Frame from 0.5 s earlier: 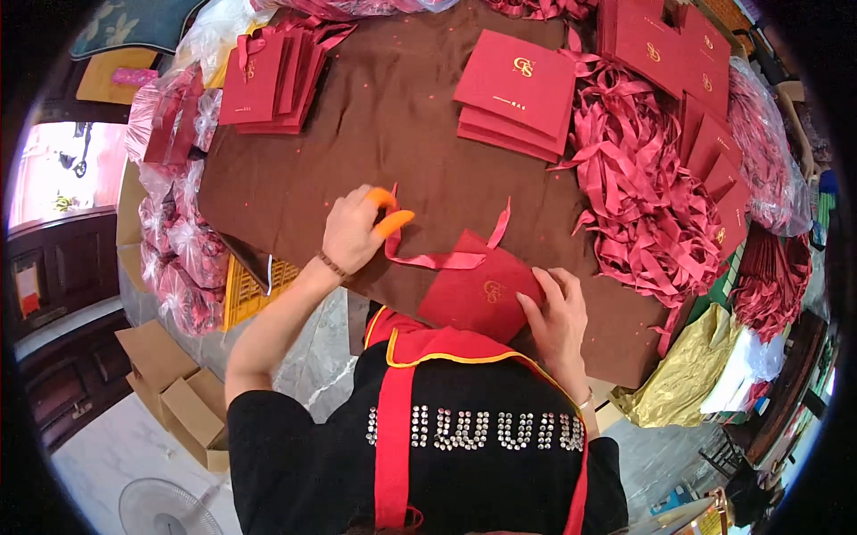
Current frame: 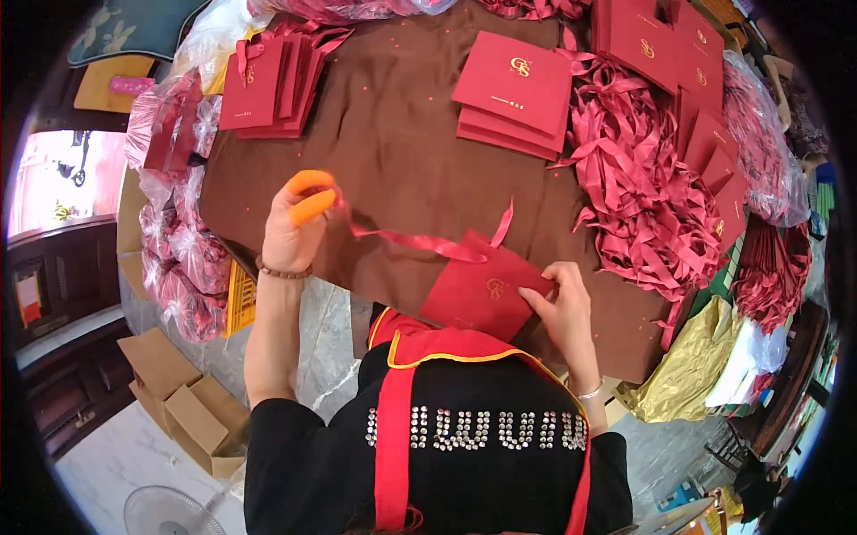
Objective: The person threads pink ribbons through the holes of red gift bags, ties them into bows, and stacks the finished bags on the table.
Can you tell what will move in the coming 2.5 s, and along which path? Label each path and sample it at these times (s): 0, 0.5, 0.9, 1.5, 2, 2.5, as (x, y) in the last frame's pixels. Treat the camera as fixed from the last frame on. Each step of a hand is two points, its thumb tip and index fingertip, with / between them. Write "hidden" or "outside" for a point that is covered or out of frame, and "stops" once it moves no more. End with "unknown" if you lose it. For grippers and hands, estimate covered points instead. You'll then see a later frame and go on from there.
red gift bag with gold logo: (486, 288) (469, 283) (482, 292) (493, 296) (496, 296) (487, 303)
pink ribbon: (428, 243) (453, 241) (426, 240) (425, 247) (422, 245) (416, 251)
left hand: (321, 192)/(327, 171) (431, 207)/(436, 190) (472, 276)/(481, 262) (481, 286)/(484, 276) stops
right hand: (529, 290)/(546, 279) (518, 268)/(520, 270) (514, 274)/(512, 267) (516, 278)/(518, 271) (514, 278)/(516, 266) (506, 284)/(504, 273)

